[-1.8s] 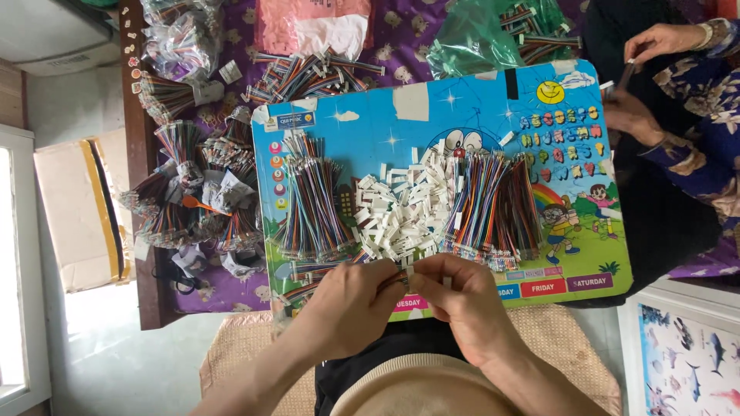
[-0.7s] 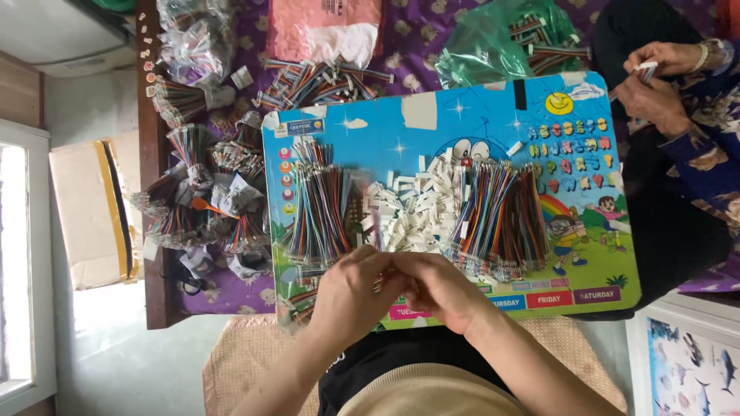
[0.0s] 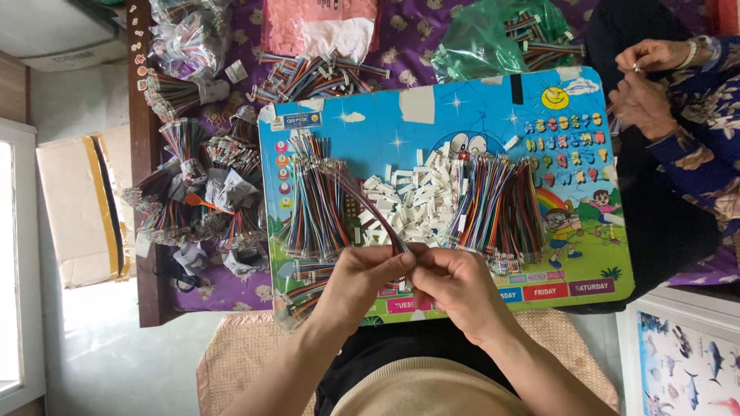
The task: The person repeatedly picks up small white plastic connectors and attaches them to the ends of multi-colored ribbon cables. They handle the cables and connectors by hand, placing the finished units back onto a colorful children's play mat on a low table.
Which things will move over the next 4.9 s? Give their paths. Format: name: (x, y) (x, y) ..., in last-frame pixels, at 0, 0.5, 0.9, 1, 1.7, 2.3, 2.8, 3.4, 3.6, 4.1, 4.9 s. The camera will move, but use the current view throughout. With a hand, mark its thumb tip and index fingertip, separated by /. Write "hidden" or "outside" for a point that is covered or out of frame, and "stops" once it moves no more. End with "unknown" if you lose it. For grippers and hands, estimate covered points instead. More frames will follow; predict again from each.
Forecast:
multicolored ribbon cable: (372, 210) (381, 241) (399, 313) (400, 309) (400, 307) (404, 303) (396, 299) (397, 291) (396, 290) (389, 299) (378, 311)
left hand: (414, 258)/(421, 273) (375, 197)/(388, 205) (438, 271)/(439, 283) (437, 273)/(444, 279) (440, 271)/(434, 286) (435, 265)/(441, 283) (437, 264)/(440, 271) (436, 264)/(443, 270) (430, 260)/(437, 268) (435, 298)/(438, 307) (436, 306)/(434, 316)
right hand: (409, 276)/(408, 282) (421, 288)/(415, 296) (434, 235)/(416, 250) (435, 238)/(418, 250) (441, 240)/(442, 260) (438, 247)/(433, 258) (437, 248)/(439, 262) (439, 245)/(433, 265) (461, 253)/(441, 218) (438, 291)/(426, 273) (454, 289)/(441, 279)

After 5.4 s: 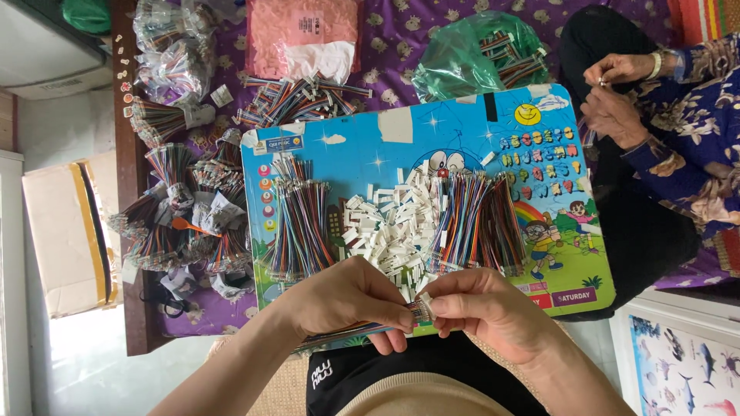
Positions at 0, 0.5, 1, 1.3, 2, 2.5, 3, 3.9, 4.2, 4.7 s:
multicolored ribbon cable: (358, 330) (361, 328) (357, 323) (358, 324) (360, 330) (365, 330) (380, 314) (393, 315) stops
left hand: (412, 322)/(413, 332) (415, 320)/(411, 332) (413, 317)/(412, 328) (414, 318)/(411, 329) (417, 317)/(412, 328) (408, 322)/(402, 340) (415, 307)/(407, 327) (407, 290)/(400, 315) (407, 294)/(404, 309) (401, 295)/(408, 310)
right hand: (435, 304)/(422, 296) (435, 307)/(422, 299) (430, 308)/(419, 300) (428, 313)/(421, 306) (419, 309)/(416, 310) (417, 317)/(414, 319) (425, 304)/(422, 296) (435, 301)/(428, 291) (433, 303)/(427, 295) (431, 306)/(425, 298)

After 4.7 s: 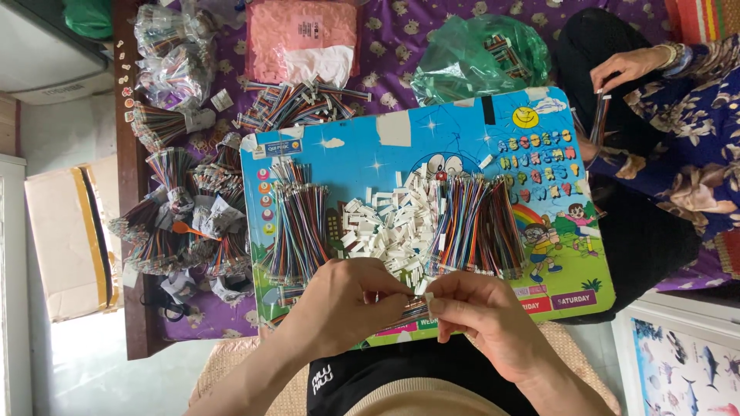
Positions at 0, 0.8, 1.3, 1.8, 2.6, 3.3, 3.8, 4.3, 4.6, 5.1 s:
multicolored ribbon cable: (391, 319) (395, 308) (399, 305) (355, 305) hidden hidden hidden hidden hidden hidden
small white plastic connector: (430, 305) (424, 304) (426, 302) (387, 299) hidden hidden hidden hidden hidden hidden
bunch of ribbon cables with white connectors: (284, 305) (284, 305) (284, 305) (284, 305) (284, 305) (306, 304) (317, 319) (320, 305) (324, 321) (252, 273)
left hand: (400, 297)/(407, 312) (407, 299)/(407, 315) (405, 302)/(386, 318) (379, 302)/(363, 319) (331, 319)/(333, 293) (334, 324)/(334, 309) (341, 331)/(337, 322) (337, 316)/(324, 311) (337, 330)/(330, 322) (282, 282)/(282, 276)
right hand: (431, 308)/(425, 300) (422, 311)/(425, 312) (428, 304)/(427, 302) (417, 300)/(408, 290) (401, 290)/(373, 277) (381, 311)/(371, 275) (398, 311)/(374, 275) (378, 339)/(375, 272) (405, 294)/(373, 276) (375, 262)/(386, 217)

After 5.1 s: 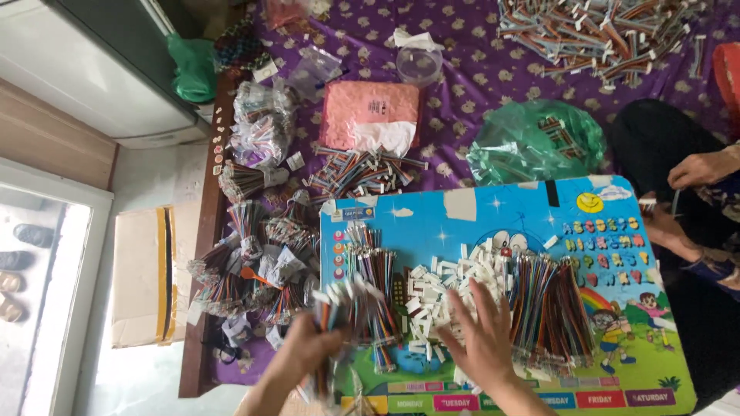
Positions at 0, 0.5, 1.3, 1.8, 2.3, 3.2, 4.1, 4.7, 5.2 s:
bunch of ribbon cables with white connectors: (333, 329) (339, 169) (349, 162) stops
multicolored ribbon cable: (382, 344) (382, 344) (382, 344) (379, 342) (349, 282) (420, 295) (384, 332) (393, 396) (399, 395)
handful of white plastic connectors: hidden hidden (435, 279) (434, 282) (465, 298) hidden hidden hidden hidden
left hand: (348, 338)/(346, 331) (337, 180)/(332, 172) (379, 348)/(362, 353) (385, 350)/(384, 353) (333, 299)/(337, 292) (421, 347)/(424, 319) (369, 273)/(386, 273) (428, 349)/(434, 356) (432, 347)/(436, 359)
right hand: (436, 327)/(451, 285) (418, 287)/(436, 247) (402, 312)/(412, 262) (421, 273)/(422, 270) (469, 274)/(458, 266) (425, 344)/(423, 353) (415, 381)/(427, 400) (428, 319)/(425, 334) (433, 321)/(425, 328)

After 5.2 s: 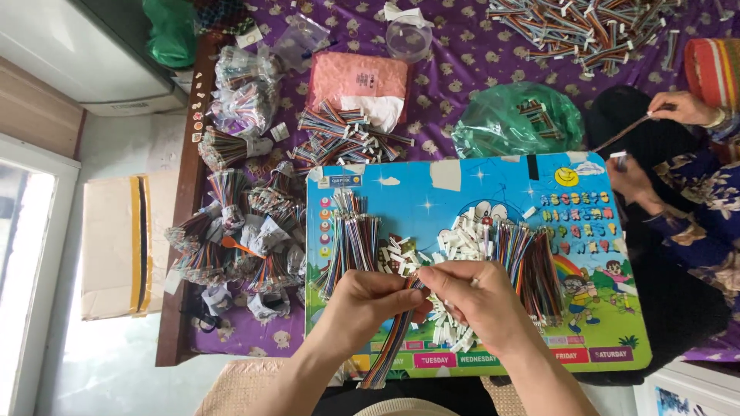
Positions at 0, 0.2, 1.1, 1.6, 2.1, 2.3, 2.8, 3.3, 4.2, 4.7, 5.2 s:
multicolored ribbon cable: (393, 335) (394, 342) (385, 343) (383, 340) (375, 342) (372, 331) (372, 340) (369, 340) (357, 345) stops
handful of white plastic connectors: hidden hidden (445, 311) (448, 312) (442, 307) (440, 305) (450, 322) (453, 327) (458, 339) (459, 341) (463, 332)
left hand: (423, 297)/(426, 310) (424, 304)/(428, 315) (417, 306)/(417, 320) (415, 310)/(415, 324) (413, 303)/(420, 315) (411, 296)/(418, 303) (413, 322)/(415, 333) (412, 323)/(415, 335) (409, 338)/(404, 350) stops
right hand: (423, 277)/(414, 285) (426, 279)/(420, 293) (416, 281)/(417, 302) (419, 285)/(422, 294) (411, 286)/(408, 297) (426, 272)/(408, 284) (425, 300)/(417, 290) (422, 324)/(412, 313) (426, 328)/(424, 318) (428, 329)/(423, 321) (430, 339)/(424, 324)

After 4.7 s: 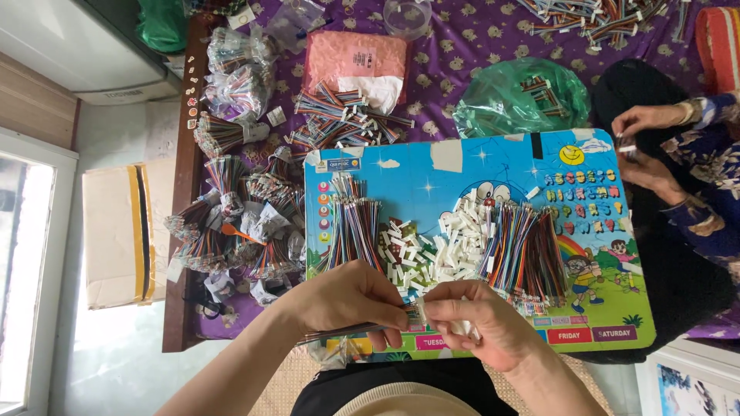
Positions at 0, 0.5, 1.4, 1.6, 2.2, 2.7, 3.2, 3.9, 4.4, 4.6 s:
handful of white plastic connectors: (462, 326) (466, 318) (465, 317) (463, 314) (462, 316) (459, 314) (459, 306) (455, 305) stops

